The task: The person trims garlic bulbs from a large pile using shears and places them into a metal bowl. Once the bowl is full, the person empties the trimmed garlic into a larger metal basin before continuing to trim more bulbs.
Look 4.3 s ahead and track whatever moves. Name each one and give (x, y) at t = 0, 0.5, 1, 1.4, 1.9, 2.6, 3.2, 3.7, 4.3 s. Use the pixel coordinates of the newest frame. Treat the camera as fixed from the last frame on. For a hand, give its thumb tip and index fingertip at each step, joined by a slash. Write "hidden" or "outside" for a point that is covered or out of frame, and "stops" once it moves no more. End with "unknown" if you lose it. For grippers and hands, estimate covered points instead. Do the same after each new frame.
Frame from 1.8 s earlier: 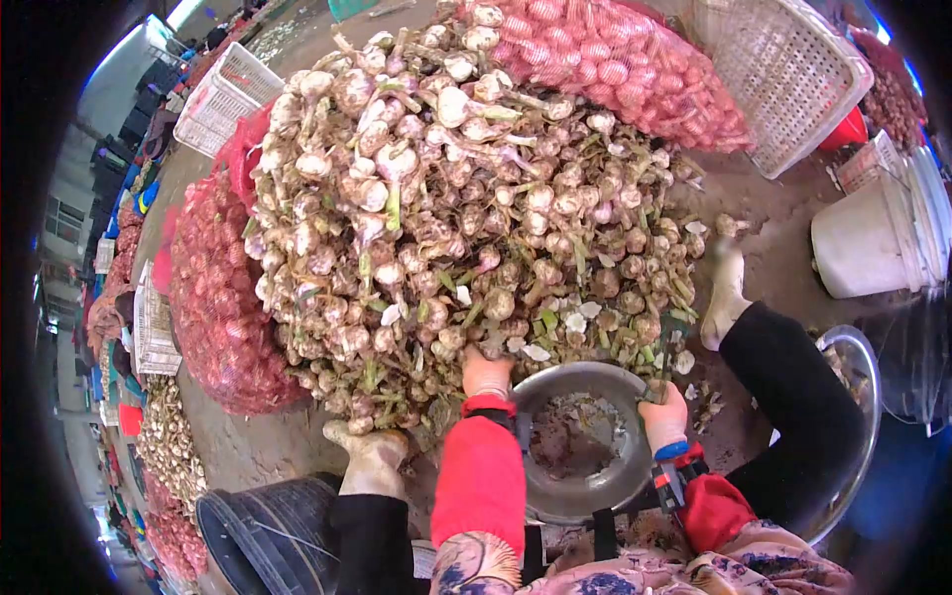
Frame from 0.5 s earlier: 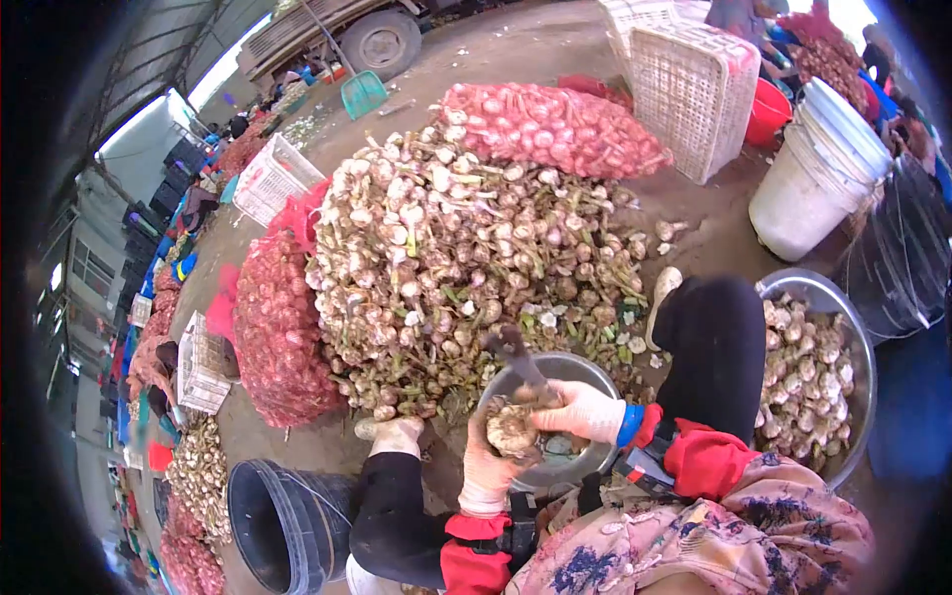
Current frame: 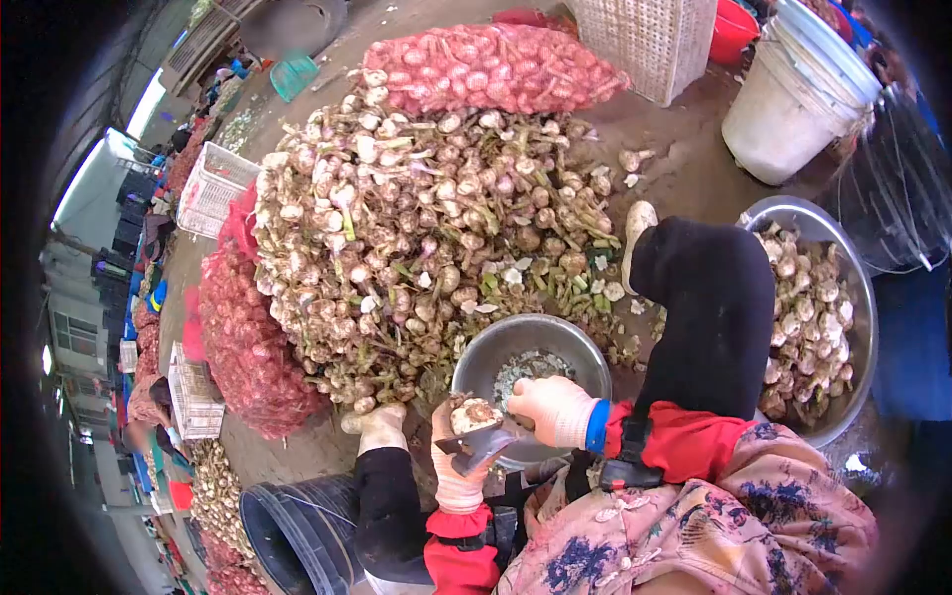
wooden-handled trimming knife: (494, 439) (544, 336) (484, 413) (536, 325) (544, 306) (519, 331) (488, 447) (501, 353) (536, 340)
garlic bulb: (473, 416) (471, 435) (428, 412) (484, 373) hidden hidden hidden hidden hidden
garlic bulb: hidden hidden hidden hidden (445, 270) (471, 356) (472, 426) (432, 430) (481, 376)
left hand: (510, 440)/(461, 400) (502, 440)/(451, 414) (437, 428)/(445, 408) (500, 377)/(491, 372) (455, 281)/(438, 274) (483, 364)/(481, 349) (507, 445)/(459, 409) (455, 431)/(424, 405) (495, 382)/(496, 369)
right hand: (533, 425)/(523, 413) (553, 371)/(549, 364) (497, 406)/(493, 392) (531, 356)/(530, 347) (520, 344)/(526, 338) (500, 383)/(491, 367) (526, 427)/(515, 420) (525, 369)/(522, 362) (545, 368)/(543, 352)

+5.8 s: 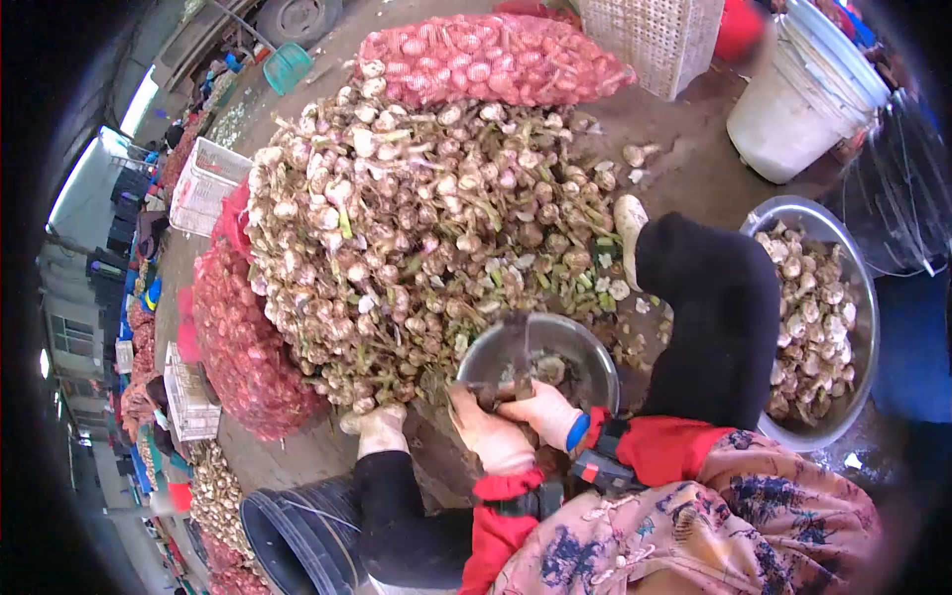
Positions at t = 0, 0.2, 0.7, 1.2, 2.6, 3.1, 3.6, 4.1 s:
wooden-handled trimming knife: (518, 363) (594, 292) (624, 272) (497, 444) (501, 362) (546, 311) (546, 300) (479, 428)
garlic bulb: (485, 399) (545, 444) (521, 387) (479, 413) (428, 399) hidden hidden hidden
garlic bulb: hidden hidden hidden hidden hidden hidden (452, 288) (463, 407)
left hand: (474, 383)/(483, 381) (487, 404)/(489, 404) (533, 403)/(513, 378) (504, 436)/(465, 399) (429, 407)/(436, 395) (502, 354)/(484, 346) (461, 305)/(467, 297) (495, 426)/(458, 390)
right hand: (499, 411)/(492, 395) (553, 338)/(553, 323) (579, 320)/(576, 304) (539, 425)/(527, 415) (528, 384)/(523, 370) (525, 349)/(527, 342) (518, 341)/(522, 333) (521, 413)/(506, 403)

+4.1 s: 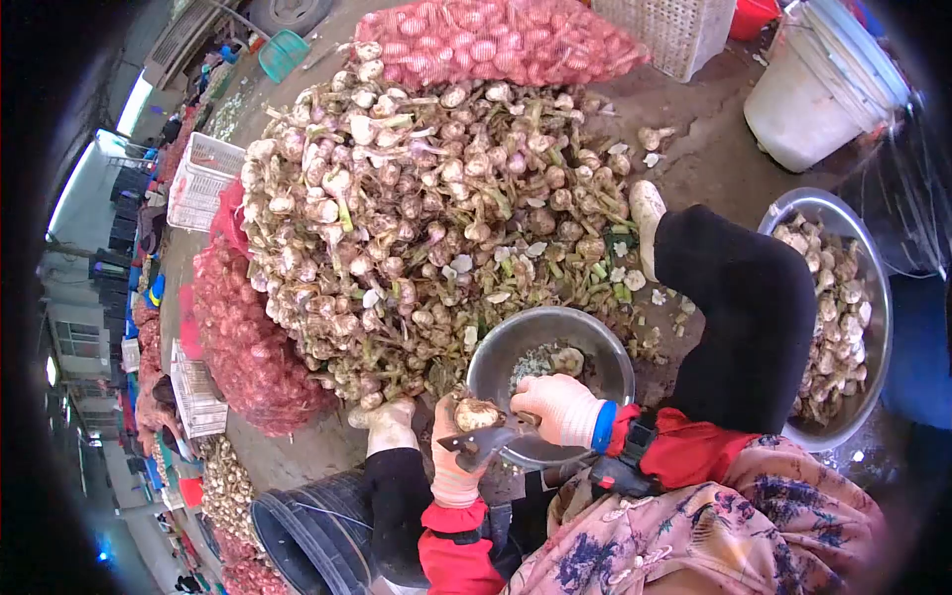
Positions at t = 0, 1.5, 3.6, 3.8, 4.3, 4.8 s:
wooden-handled trimming knife: (492, 436) (564, 343) (513, 405) (513, 402) (555, 307) (554, 308)
garlic bulb: (476, 415) (492, 388) hidden hidden hidden hidden
garlic bulb: hidden hidden (441, 434) (463, 422) hidden hidden
garlic bulb: hidden hidden hidden hidden (448, 287) (479, 313)
left hand: (510, 434)/(470, 397) (488, 392)/(501, 378) (465, 435)/(456, 419) (469, 423)/(462, 404) (466, 290)/(441, 280) (478, 361)/(468, 333)
right hand: (536, 420)/(521, 409) (562, 369)/(559, 352) (538, 412)/(528, 395) (542, 404)/(532, 390) (536, 354)/(538, 343) (528, 348)/(529, 332)

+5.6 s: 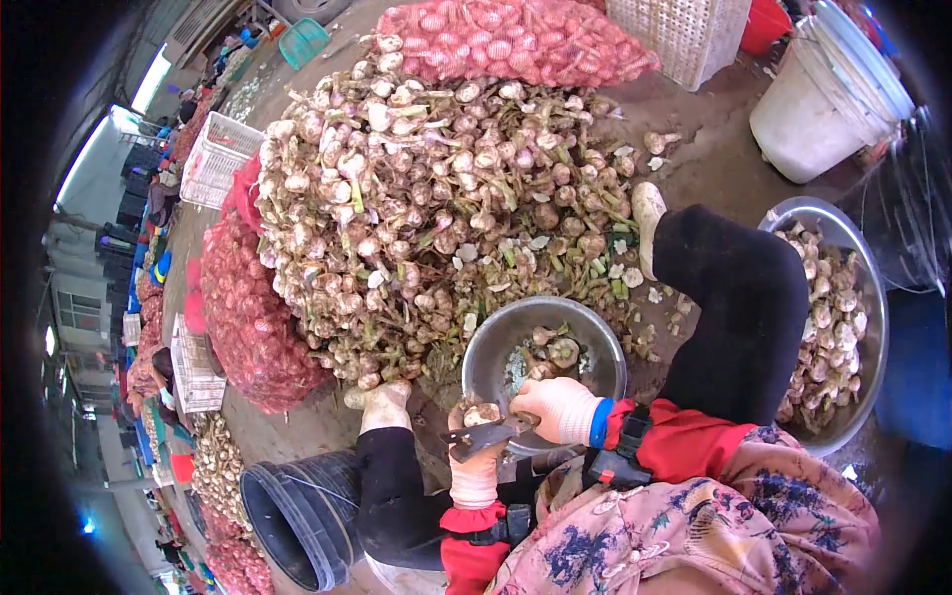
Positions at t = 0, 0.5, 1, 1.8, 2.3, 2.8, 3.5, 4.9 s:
wooden-handled trimming knife: (492, 433) (533, 324) (548, 349) (552, 296) (538, 322) (545, 312) (552, 305) (485, 466)
garlic bulb: (480, 416) (462, 426) (462, 382) hidden hidden hidden hidden hidden
garlic bulb: hidden hidden hidden (453, 274) (272, 484) hidden hidden hidden
garlic bulb: hidden hidden hidden hidden hidden hidden (460, 280) (458, 460)
left hand: (515, 431)/(474, 402) (488, 431)/(449, 406) (482, 388)/(482, 370) (467, 286)/(454, 274) (296, 483)/(282, 479) (310, 518)/(294, 513) (475, 296)/(473, 284) (487, 467)/(452, 447)
right hand: (535, 422)/(520, 411) (554, 351)/(551, 340) (549, 373)/(548, 359) (532, 337)/(534, 330) (528, 367)/(522, 345) (531, 356)/(529, 338) (530, 322)/(530, 317) (514, 433)/(504, 425)

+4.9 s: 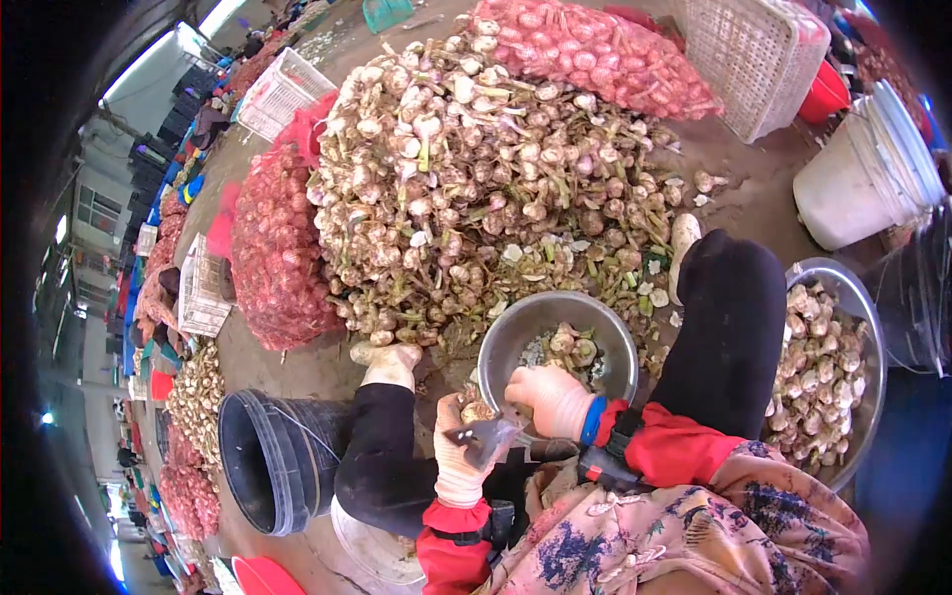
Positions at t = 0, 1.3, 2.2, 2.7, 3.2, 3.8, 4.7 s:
wooden-handled trimming knife: (494, 433) (511, 381) (570, 303) (558, 282) (512, 315) (492, 420) (512, 377)
garlic bulb: (476, 414) (442, 379) hidden hidden hidden hidden hidden
garlic bulb: hidden hidden (451, 266) (481, 308) (467, 393) (477, 402) (439, 373)
left hand: (503, 427)/(473, 400) (447, 387)/(433, 363) (460, 275)/(461, 274) (484, 310)/(481, 291) (489, 401)/(457, 367) (478, 408)/(468, 379) (467, 383)/(451, 360)
right hand: (531, 405)/(522, 395) (518, 393)/(510, 374) (547, 331)/(550, 317) (523, 318)/(523, 296) (495, 376)/(487, 364) (533, 409)/(517, 396) (532, 374)/(527, 361)

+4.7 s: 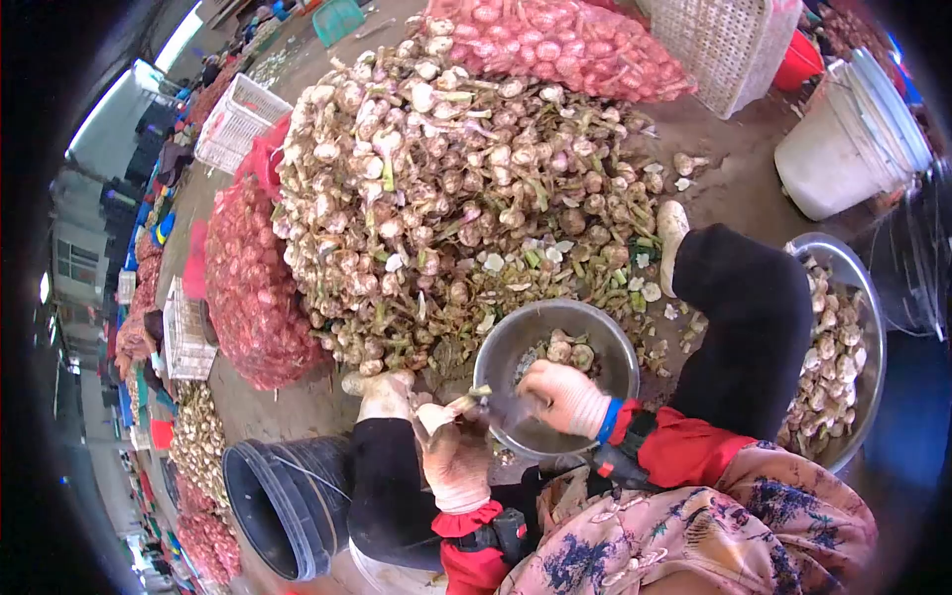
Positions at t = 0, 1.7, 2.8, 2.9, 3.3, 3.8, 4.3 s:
wooden-handled trimming knife: (512, 408) (548, 317) (532, 389) (542, 338) (490, 414) (545, 328) (549, 316)
garlic bulb: hidden (460, 319) (488, 444) (489, 463) (444, 401) hidden hidden
left hand: (467, 427)/(447, 402) (475, 327)/(460, 320) (500, 443)/(482, 419) (508, 459)/(474, 432) (433, 418)/(447, 390) (499, 367)/(480, 356) (463, 315)/(455, 302)
right hand: (532, 401)/(526, 389) (532, 352)/(534, 341) (550, 396)/(544, 392) (562, 367)/(559, 370) (520, 406)/(511, 392) (541, 361)/(546, 348) (532, 349)/(537, 341)

